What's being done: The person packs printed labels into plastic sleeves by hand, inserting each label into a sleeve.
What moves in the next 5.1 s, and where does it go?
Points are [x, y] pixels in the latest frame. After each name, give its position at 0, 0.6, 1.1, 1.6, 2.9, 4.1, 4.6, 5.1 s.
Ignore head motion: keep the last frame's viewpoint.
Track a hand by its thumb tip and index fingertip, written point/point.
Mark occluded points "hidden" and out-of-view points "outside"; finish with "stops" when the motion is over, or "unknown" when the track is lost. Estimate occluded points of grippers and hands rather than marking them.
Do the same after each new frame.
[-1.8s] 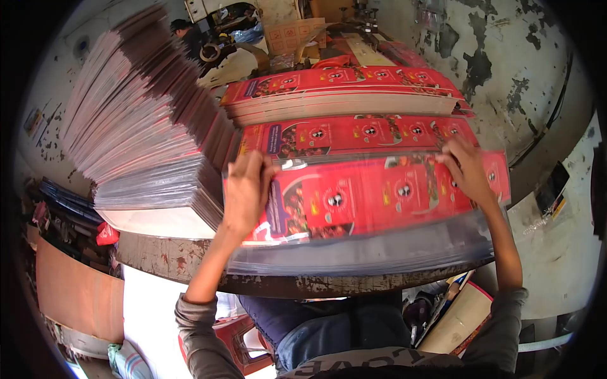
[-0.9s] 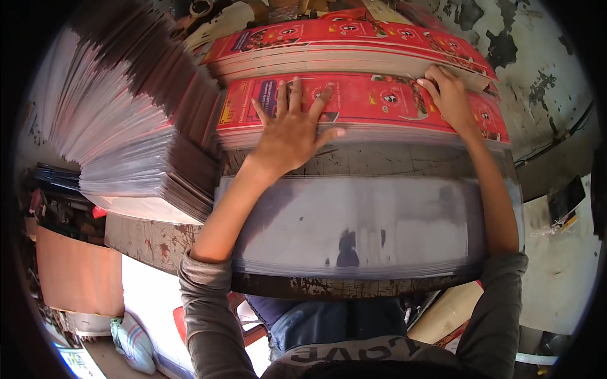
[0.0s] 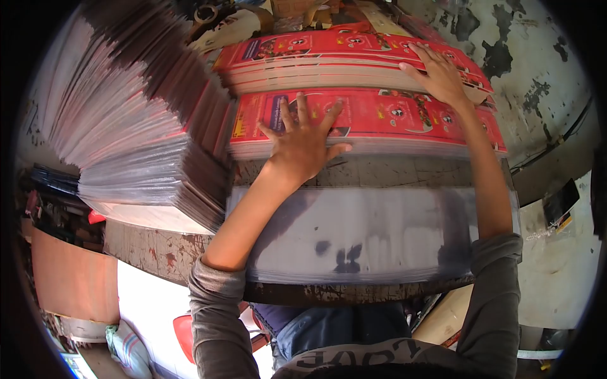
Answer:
right hand: [404, 68]/[414, 45] [401, 66]/[423, 58] [400, 66]/[424, 59] unknown

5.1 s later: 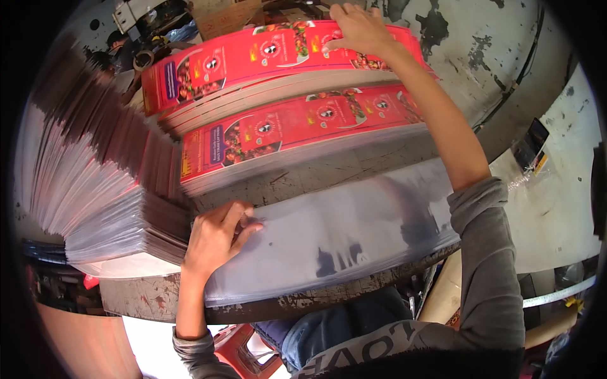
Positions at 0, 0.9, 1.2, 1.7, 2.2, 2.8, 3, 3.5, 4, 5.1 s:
red printed label: [283, 49] [206, 32] [260, 49] [332, 140] [346, 128] [348, 173] [345, 172] [352, 168] [331, 197] [337, 217]
clear plastic sleeve: [346, 227] [336, 233] [327, 232] [331, 222] [326, 204] [329, 214] [322, 213] [330, 192] [334, 205] [338, 218]
left hand: [252, 224]/[243, 215] [246, 225]/[250, 220] [242, 218]/[238, 217] [243, 223]/[211, 216] [206, 185]/[190, 175] [217, 188]/[221, 180] [209, 188]/[217, 182] [205, 186]/[217, 181] [274, 252]/[259, 195] [256, 224]/[238, 210]
right hand: [329, 49]/[337, 14] [247, 34]/[250, 47] [341, 76]/[345, 74] [426, 114]/[437, 114] [440, 117]/[453, 118] [339, 152]/[349, 142] [316, 156]/[321, 121] [319, 153]/[312, 111] [330, 207]/[309, 160] [402, 198]/[407, 164]

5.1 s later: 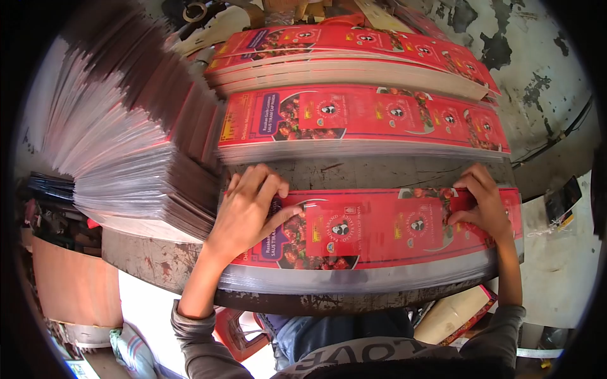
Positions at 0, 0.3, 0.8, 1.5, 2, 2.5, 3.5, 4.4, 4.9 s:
red printed label: [384, 226] [380, 227] [385, 182] [374, 124] [367, 110] stops
clear plastic sleeve: [382, 226] [380, 227] [385, 182] [374, 124] [367, 110] stops
left hand: [297, 213]/[281, 194] [286, 199]/[276, 192] [279, 139]/[265, 140] [301, 99]/[286, 75] [347, 158]/[342, 102] [343, 153]/[334, 98] unknown
right hand: [447, 222]/[462, 189] [441, 216]/[447, 192] [483, 108]/[484, 103] [394, 126]/[405, 103] [394, 141]/[397, 101] [390, 141]/[394, 100] [469, 199]/[464, 165] [564, 221]/[569, 201] [564, 222]/[569, 200]

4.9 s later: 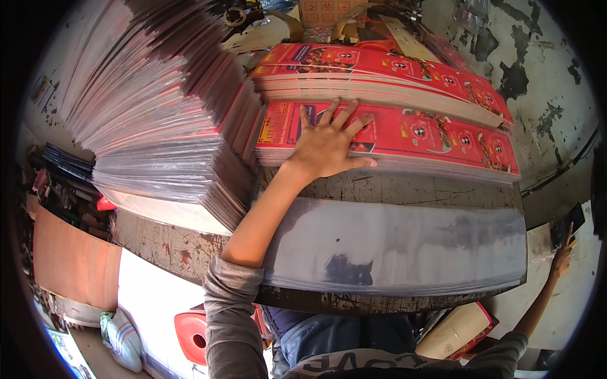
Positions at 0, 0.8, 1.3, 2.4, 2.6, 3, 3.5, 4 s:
red printed label: [393, 65] [393, 65] [393, 65] [393, 65] [393, 65] [393, 65] [388, 62] [427, 42]
right hand: [567, 248]/[573, 226] [567, 247]/[574, 226] [569, 242]/[576, 227] [571, 243]/[577, 221] [570, 241]/[577, 221] [546, 176]/[549, 161] [421, 87]/[429, 57] [453, 55]/[465, 43]

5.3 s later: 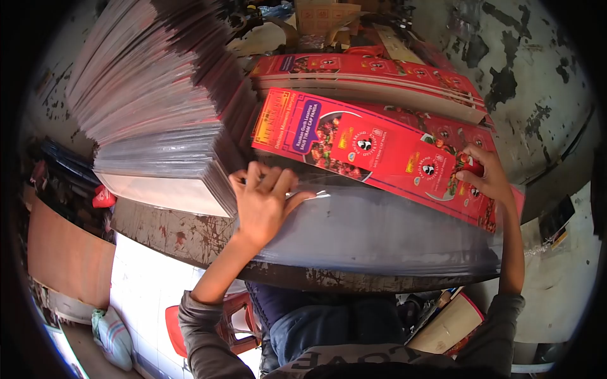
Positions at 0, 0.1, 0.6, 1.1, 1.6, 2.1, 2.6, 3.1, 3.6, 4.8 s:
red printed label: [394, 156] [404, 152] [383, 159] [398, 170] [414, 173] [408, 189] [393, 192] [380, 197] [379, 202] [382, 218]
clear plastic sleeve: [381, 226] [382, 223] [377, 211] [374, 216] [376, 215] [378, 215] [384, 203] [379, 206] [378, 210] [381, 219]
left hand: [306, 191]/[290, 185] [299, 195]/[282, 187] [285, 156]/[267, 144] [284, 157]/[268, 154] [282, 156]/[271, 155] [278, 158]/[277, 155] [305, 175]/[287, 126] [324, 225]/[326, 166] [324, 225]/[321, 166] [306, 183]/[298, 172]
right hand: [460, 176]/[463, 159] [467, 172]/[471, 159] [434, 163]/[438, 154] [378, 154]/[395, 131] [404, 156]/[420, 137] [399, 169]/[416, 153] [376, 188]/[391, 161] [444, 210]/[456, 170] [442, 215]/[455, 170] [448, 193]/[462, 185]

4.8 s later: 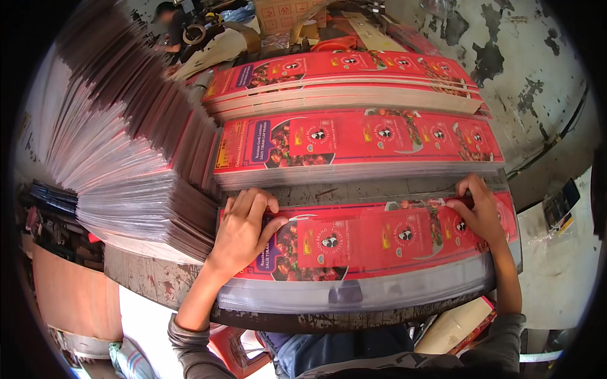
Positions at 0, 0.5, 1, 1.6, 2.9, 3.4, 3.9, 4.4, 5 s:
red printed label: [375, 240] [376, 245] [370, 147] [362, 136] stops
clear plastic sleeve: [375, 240] [376, 243] [370, 147] [362, 136] stops
left hand: [281, 222]/[271, 211] [273, 215]/[264, 212] [281, 220]/[275, 189] [263, 204]/[262, 169] [266, 207]/[264, 169] [264, 209]/[261, 171] [262, 208]/[262, 170] [267, 208]/[263, 170] [291, 283]/[290, 219]
right hand: [448, 205]/[463, 194] [461, 193]/[472, 192] [443, 106]/[454, 106] [427, 104]/[432, 101] [444, 175]/[443, 132] [551, 214]/[562, 202] [552, 223]/[566, 208] [540, 159]/[552, 143] [350, 68]/[367, 48]

